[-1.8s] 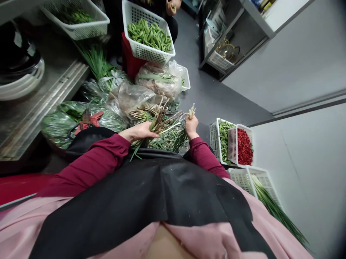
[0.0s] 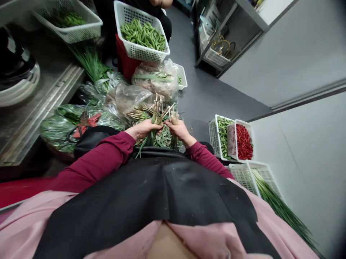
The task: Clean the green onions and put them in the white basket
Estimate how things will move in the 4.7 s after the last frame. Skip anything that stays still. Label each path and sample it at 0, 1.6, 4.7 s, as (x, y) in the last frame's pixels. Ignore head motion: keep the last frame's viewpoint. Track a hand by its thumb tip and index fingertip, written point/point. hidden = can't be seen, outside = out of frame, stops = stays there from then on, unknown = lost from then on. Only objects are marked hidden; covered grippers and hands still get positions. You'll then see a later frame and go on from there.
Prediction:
bunch of unpeeled green onions: (154, 123) (147, 122) (145, 122)
left hand: (164, 129)/(164, 126) (157, 129)/(155, 127) (155, 130)/(154, 128)

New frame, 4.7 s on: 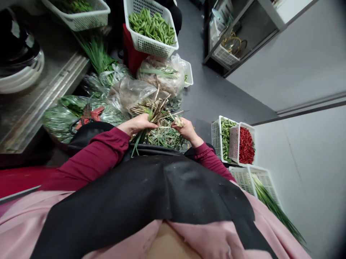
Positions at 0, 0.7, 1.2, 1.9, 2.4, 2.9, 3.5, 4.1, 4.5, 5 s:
bunch of unpeeled green onions: (149, 119) (148, 118) (148, 119) (148, 119) (149, 119) (148, 118) (159, 121) (160, 121) (158, 122) (156, 121)
bunch of peeled green onions: (180, 129) (192, 129) (185, 128) (190, 131) (187, 128) (184, 134) (181, 130) (178, 128) (178, 129) (179, 132)
left hand: (159, 129)/(158, 126) (159, 127)/(156, 126) (158, 127)/(156, 126) (159, 128)/(156, 126) (159, 128)/(157, 126) (159, 126)/(156, 125) (170, 129)/(167, 127) (170, 128)/(169, 127) (170, 128)/(168, 125) (168, 127)/(165, 126)
right hand: (171, 126)/(175, 127) (191, 117)/(190, 121) (177, 121)/(178, 124) (183, 122)/(184, 120) (186, 120)/(185, 122) (176, 126)/(175, 123) (180, 119)/(177, 122) (170, 118)/(171, 121) (173, 118)/(175, 121) (171, 125)/(174, 127)

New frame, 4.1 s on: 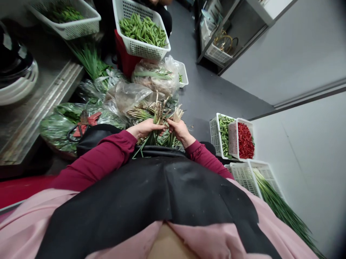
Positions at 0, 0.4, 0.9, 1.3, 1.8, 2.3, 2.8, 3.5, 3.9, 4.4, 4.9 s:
bunch of unpeeled green onions: (156, 122) (154, 123) (152, 122) (149, 122) (149, 122) (151, 122) (152, 122) (149, 121) (149, 120) (156, 125) (155, 124)
bunch of peeled green onions: (174, 127) (175, 128) (176, 131) (196, 128) (182, 132) (181, 130) (183, 130) (187, 130) (189, 132) (178, 130) (169, 129)
left hand: (166, 128)/(166, 127) (166, 128)/(164, 125) (164, 127)/(162, 126) (159, 129)/(156, 128) (158, 128)/(156, 127) (162, 126)/(160, 127) (161, 128)/(158, 127) (158, 127)/(156, 126) (158, 125)/(155, 125) (167, 131)/(164, 130) (163, 131)/(167, 125)
right hand: (165, 119)/(167, 121) (169, 118)/(171, 121) (167, 125)/(171, 127) (198, 113)/(202, 115) (175, 123)/(177, 127) (176, 120)/(175, 120) (177, 123)/(179, 125) (182, 119)/(183, 124) (182, 121)/(184, 126) (175, 119)/(173, 122) (160, 124)/(161, 123)

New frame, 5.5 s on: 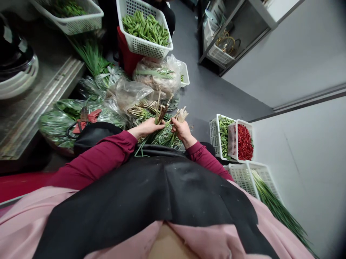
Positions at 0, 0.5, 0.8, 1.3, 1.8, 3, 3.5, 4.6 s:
left hand: (167, 127)/(165, 126) (165, 127)/(162, 127) (166, 128)/(163, 128) (166, 128)/(163, 127) (170, 128)/(166, 128) (163, 127)/(159, 127) (162, 114)/(167, 119) (169, 124)/(167, 127)
right hand: (170, 117)/(171, 120) (169, 122)/(171, 123) (164, 126)/(169, 128) (169, 127)/(169, 127) (167, 124)/(170, 128) unknown

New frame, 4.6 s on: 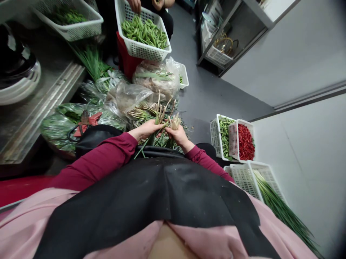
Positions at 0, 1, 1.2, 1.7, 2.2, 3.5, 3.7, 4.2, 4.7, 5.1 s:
bunch of peeled green onions: (173, 132) (176, 130) (175, 131) (177, 130) (202, 122) (194, 129) (184, 133) (185, 131) (178, 130) (171, 129)
left hand: (168, 126)/(166, 128) (168, 128)/(168, 125) (168, 128)/(168, 125) (168, 128)/(166, 132) (165, 127)/(161, 131) (164, 126)/(160, 129) (163, 125)/(161, 128) (165, 125)/(162, 128) (168, 130)/(166, 133) (164, 116)/(167, 121)
right hand: (165, 127)/(165, 125) (168, 122)/(170, 126) (167, 123)/(168, 126) (168, 127)/(167, 126) (208, 108)/(209, 110) (190, 120)/(192, 122) (176, 127)/(177, 127) (175, 127)/(175, 121) (173, 122)/(172, 124) (163, 125)/(164, 124)

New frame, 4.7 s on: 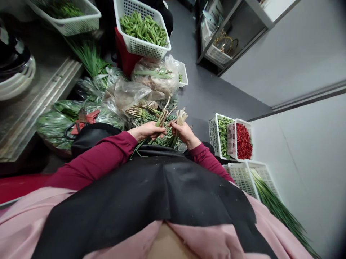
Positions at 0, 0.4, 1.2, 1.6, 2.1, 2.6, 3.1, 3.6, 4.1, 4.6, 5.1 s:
bunch of unpeeled green onions: (157, 125) (152, 124) (157, 124) (157, 125) (158, 124) (155, 126) (144, 121) (148, 123) (149, 123) (145, 121) (145, 120)
bunch of peeled green onions: (177, 129) (170, 128) (174, 129) (175, 129) (173, 130) (178, 129) (205, 124) (180, 125) (184, 129) (188, 130) (183, 134)
left hand: (167, 129)/(165, 132) (163, 114)/(166, 119) (165, 126)/(163, 128) (165, 125)/(162, 127) (163, 125)/(164, 125) (163, 126)/(161, 129) (154, 121)/(150, 125) (157, 123)/(154, 126) (159, 125)/(156, 128) (156, 123)/(153, 125) (157, 120)/(152, 123)
right hand: (173, 121)/(171, 123) (162, 124)/(163, 123) (164, 124)/(167, 126) (166, 125)/(168, 129) (164, 125)/(167, 127) (173, 126)/(176, 125) (205, 113)/(206, 116) (175, 115)/(174, 116) (177, 123)/(176, 124) (185, 120)/(185, 122) (175, 127)/(176, 127)

